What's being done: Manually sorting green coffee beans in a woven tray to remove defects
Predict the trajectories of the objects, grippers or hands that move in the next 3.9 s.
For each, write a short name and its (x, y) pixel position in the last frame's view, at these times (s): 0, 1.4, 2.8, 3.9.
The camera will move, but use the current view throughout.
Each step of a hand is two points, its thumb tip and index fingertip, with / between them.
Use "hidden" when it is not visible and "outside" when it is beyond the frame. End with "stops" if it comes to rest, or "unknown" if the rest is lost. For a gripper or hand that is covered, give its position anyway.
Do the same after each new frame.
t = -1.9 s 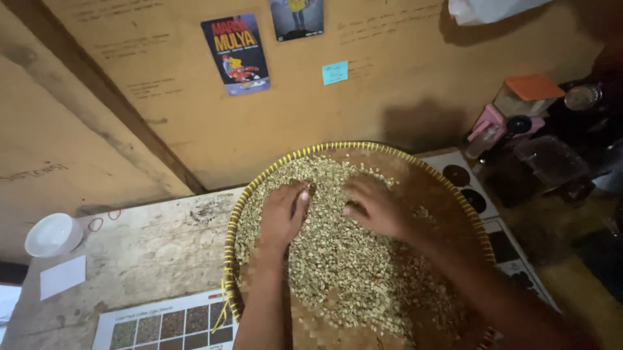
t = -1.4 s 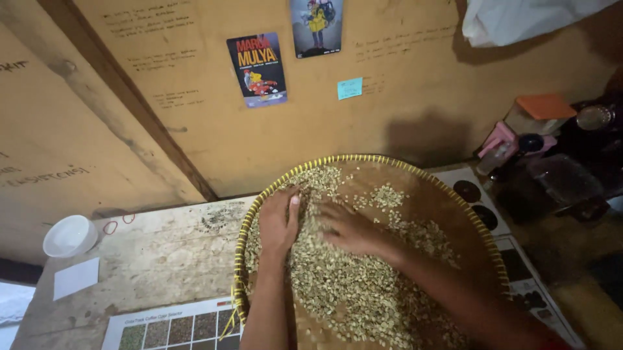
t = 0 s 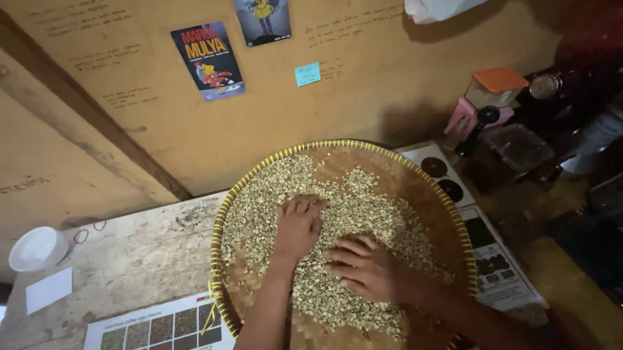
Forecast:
pile of green coffee beans: (329, 236) (321, 239) (328, 240) (334, 225)
left hand: (322, 215)/(327, 202) (305, 201)/(304, 187) (290, 200)/(290, 187) (254, 191)/(252, 178)
right hand: (339, 275)/(330, 266) (327, 250)/(329, 252) (367, 331)/(341, 304) (273, 309)/(261, 284)

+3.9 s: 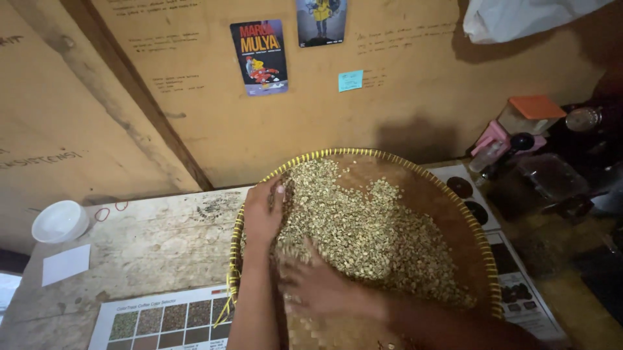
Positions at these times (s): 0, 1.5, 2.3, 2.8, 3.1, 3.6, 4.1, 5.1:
pile of green coffee beans: (355, 233) (341, 235) (333, 242) (340, 250) (342, 248) (335, 250) (348, 242) (350, 236)
left hand: (280, 190)/(279, 176) (323, 217)/(332, 205) (286, 206)/(295, 202) (291, 198)/(299, 187) (290, 197)/(293, 186) stops
right hand: (287, 311)/(276, 284) (360, 261)/(353, 253) (342, 273)/(336, 261) (398, 253)/(406, 223) (357, 281)/(350, 255) (349, 267)/(340, 245) (326, 308)/(311, 283) (338, 259)/(328, 235)

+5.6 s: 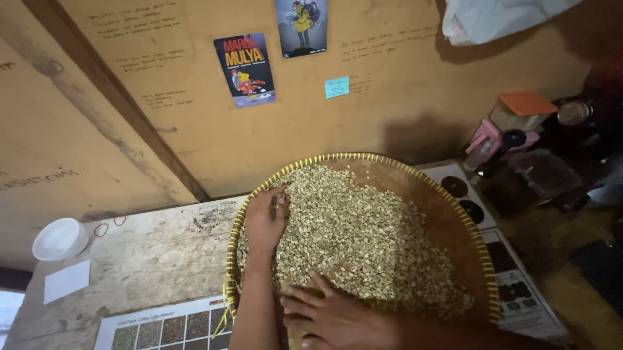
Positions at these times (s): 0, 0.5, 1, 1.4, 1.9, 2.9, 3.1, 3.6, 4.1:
right hand: (299, 341)/(284, 318) (322, 253)/(316, 231) (337, 272)/(342, 272) (329, 273)/(323, 267) (324, 275)/(320, 266) (324, 276)/(317, 267) (322, 277)/(318, 269) (335, 282)/(327, 283) (327, 278)/(320, 274)

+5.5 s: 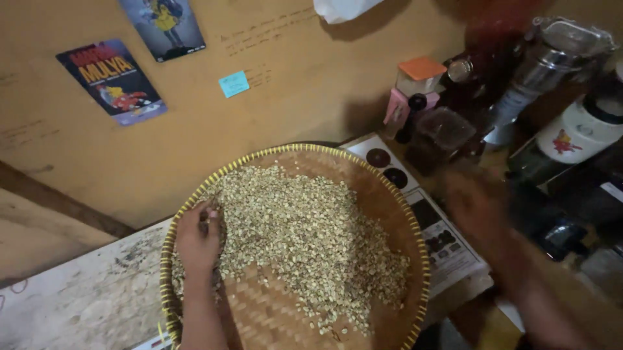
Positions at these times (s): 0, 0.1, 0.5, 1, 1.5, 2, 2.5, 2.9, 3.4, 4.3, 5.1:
pile of green coffee beans: (297, 233) (297, 233) (290, 234) (281, 244) (281, 253) (285, 250) (280, 252) (280, 252) (275, 253) (271, 266) (284, 265)
left hand: (214, 214)/(209, 204) (214, 214)/(209, 204) (212, 211)/(208, 202) (210, 211)/(205, 199) (208, 213)/(205, 200) (211, 214)/(207, 201) (227, 217)/(220, 201) (278, 224)/(280, 209) (219, 206)/(219, 198) (197, 208)/(201, 197) (192, 213)/(197, 200)
right hand: (451, 187)/(453, 178) (396, 212)/(400, 191) (290, 243)/(289, 223) (270, 199)/(273, 181) (277, 284)/(267, 270) (299, 262)/(283, 241) (298, 248)/(288, 240) (303, 230)/(298, 221) (268, 212)/(264, 196) (212, 242)/(202, 224) (290, 318)/(262, 299)

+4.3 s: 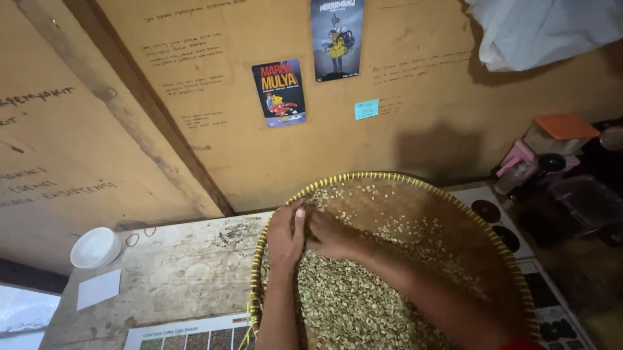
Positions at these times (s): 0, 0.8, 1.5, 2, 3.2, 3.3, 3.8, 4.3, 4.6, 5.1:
pile of green coffee beans: (350, 287) (370, 292) (375, 291) (381, 281) (372, 283) (368, 283) (370, 280) (366, 282) (370, 278) (374, 279)
left hand: (301, 211)/(304, 202) (298, 214)/(301, 203) (297, 214)/(300, 203) (293, 213)/(295, 201) (362, 262)/(369, 248) (354, 257)/(362, 244) (329, 232)/(327, 220) (326, 228)/(326, 221) stops
right hand: (301, 245)/(296, 226) (368, 348)/(345, 318) (354, 316)/(346, 299) (319, 324)/(307, 293) (403, 271)/(398, 247) (397, 285)/(388, 261) (383, 308)/(375, 297) (386, 293)/(377, 283) outside/(373, 337) outside

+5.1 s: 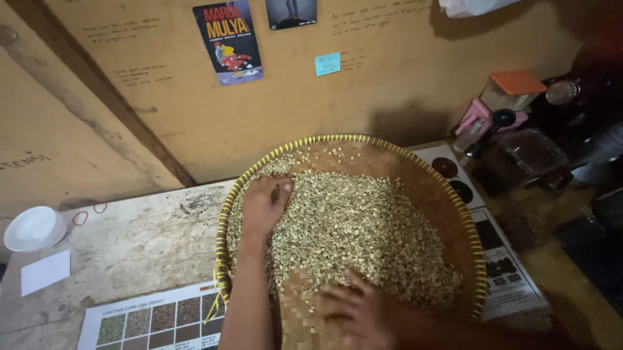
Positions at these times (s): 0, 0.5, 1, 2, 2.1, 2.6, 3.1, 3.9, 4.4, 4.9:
left hand: (291, 186)/(290, 183) (258, 179)/(253, 169) (254, 176)/(249, 167) (296, 183)/(293, 178) (327, 196)/(328, 189) (310, 205)/(314, 194) (302, 190)/(297, 179) (303, 190)/(302, 183) stops
right hand: (338, 336)/(319, 314) (280, 339)/(269, 308) (289, 307)/(275, 294) (342, 249)/(334, 247) (356, 227)/(348, 223) (366, 222)/(361, 218) (369, 224)/(362, 221) (352, 233)/(350, 215) (367, 216)/(369, 202) (367, 300)/(349, 274)

